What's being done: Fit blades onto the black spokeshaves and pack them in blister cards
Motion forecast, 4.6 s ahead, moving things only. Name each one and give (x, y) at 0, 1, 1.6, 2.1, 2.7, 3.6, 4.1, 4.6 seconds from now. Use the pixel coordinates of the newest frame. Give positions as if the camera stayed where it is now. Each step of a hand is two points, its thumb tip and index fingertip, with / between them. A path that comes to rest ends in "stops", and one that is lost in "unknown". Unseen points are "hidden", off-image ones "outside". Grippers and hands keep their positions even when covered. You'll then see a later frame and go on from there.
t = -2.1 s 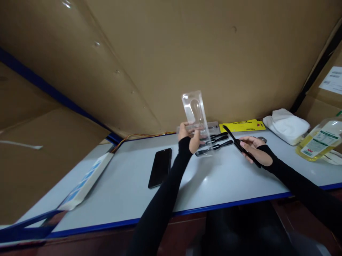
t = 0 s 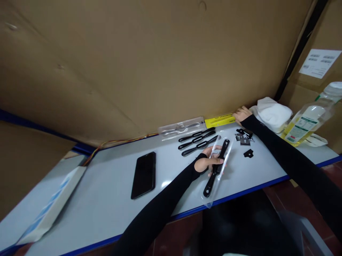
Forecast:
clear plastic blister tray: (217, 171) (208, 172) (207, 176) hidden hidden hidden hidden hidden
yellow backing card: (223, 119) (238, 114) (230, 123) (225, 133) (210, 164) (224, 128) stops
right hand: (235, 119)/(232, 118) (229, 114)/(224, 115) (224, 123)/(217, 124) (235, 113)/(232, 104) (217, 142)/(214, 127) (234, 121)/(242, 110) (235, 120)/(247, 109) (233, 124)/(244, 103)

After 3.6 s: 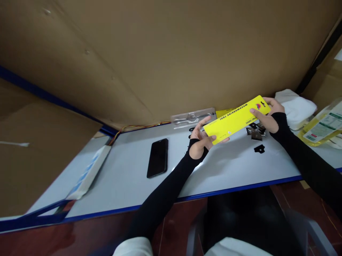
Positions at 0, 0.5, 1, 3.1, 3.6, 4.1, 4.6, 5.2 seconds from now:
yellow backing card: (237, 119) (241, 118) (239, 120) (122, 157) stops
clear plastic blister tray: (193, 119) (193, 119) (193, 119) (193, 119) (200, 118) (214, 117) (223, 153) (177, 124)
right hand: (248, 113)/(258, 103) (250, 112)/(264, 102) (247, 116)/(261, 95) (248, 121)/(251, 119) (251, 118)/(253, 117) (253, 118)/(255, 117) (246, 136)/(245, 130) (247, 135)/(245, 131)

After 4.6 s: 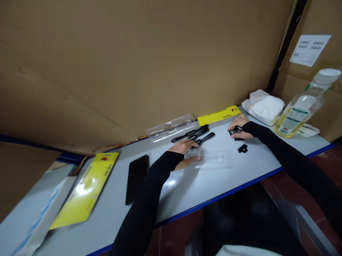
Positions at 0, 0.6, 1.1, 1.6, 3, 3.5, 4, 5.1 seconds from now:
clear plastic blister tray: (207, 159) (154, 138) (155, 144) (151, 145) stops
black spokeshave: (198, 143) (198, 143) (198, 143) (195, 144) (211, 155) (211, 152) (211, 151) (213, 148)
steel spokeshave blade: (233, 132) (233, 132) (233, 132) (233, 132) (233, 132) (233, 132) (230, 129) (213, 144)
left hand: (198, 156)/(198, 148) (148, 136)/(147, 134) (167, 135)/(163, 130) (197, 146)/(198, 144) (215, 148)/(216, 148) (212, 145)/(212, 144) stops
right hand: (230, 136)/(228, 131) (231, 136)/(228, 132) (233, 133)/(231, 131) (242, 129)/(239, 125) (233, 125)/(235, 123) (229, 135)/(230, 128) (224, 132)/(228, 128) (212, 147)/(211, 142)

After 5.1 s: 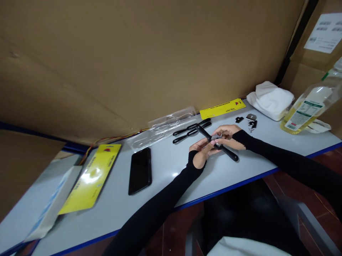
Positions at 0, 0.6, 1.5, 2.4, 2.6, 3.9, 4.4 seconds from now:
black cap plate: (239, 119) (239, 119) (239, 119) (241, 118) (237, 119) (214, 139) (213, 138)
left hand: (216, 142)/(214, 140) (213, 139)/(208, 140) (211, 138)/(209, 140) (212, 138)/(209, 137) (212, 139)/(209, 137) (211, 139)/(207, 137) (210, 138)/(206, 136)
right hand: (214, 142)/(214, 136) (213, 145)/(214, 137) (212, 141)/(212, 138) (241, 121)/(239, 117) (238, 119)/(239, 118) (213, 136)/(210, 135) (212, 136)/(210, 133)

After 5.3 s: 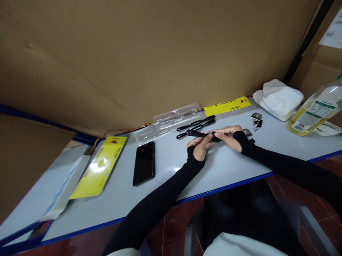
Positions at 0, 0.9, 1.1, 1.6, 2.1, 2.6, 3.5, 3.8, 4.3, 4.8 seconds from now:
small silver screw: hidden hidden hidden hidden hidden (255, 123) (213, 133) (212, 134) (213, 135) (214, 136)
right hand: (214, 134)/(212, 131) (215, 133)/(214, 132) (215, 133)/(214, 132) (240, 120)/(238, 118) (258, 125)/(253, 123) (256, 125)/(254, 123) (215, 133)/(213, 134) (215, 135)/(211, 138) (215, 136)/(213, 141) (211, 137)/(219, 143)

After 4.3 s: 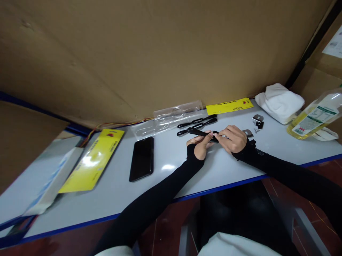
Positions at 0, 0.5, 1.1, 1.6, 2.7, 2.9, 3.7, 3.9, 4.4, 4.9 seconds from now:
right hand: (218, 135)/(215, 140) (214, 136)/(222, 142) (221, 138)/(214, 132) (221, 143)/(218, 141) (217, 146)/(220, 145) (220, 143)/(214, 132) (220, 144)/(224, 145) (219, 144)/(217, 135) (219, 142)/(226, 143) (218, 143)/(219, 136)

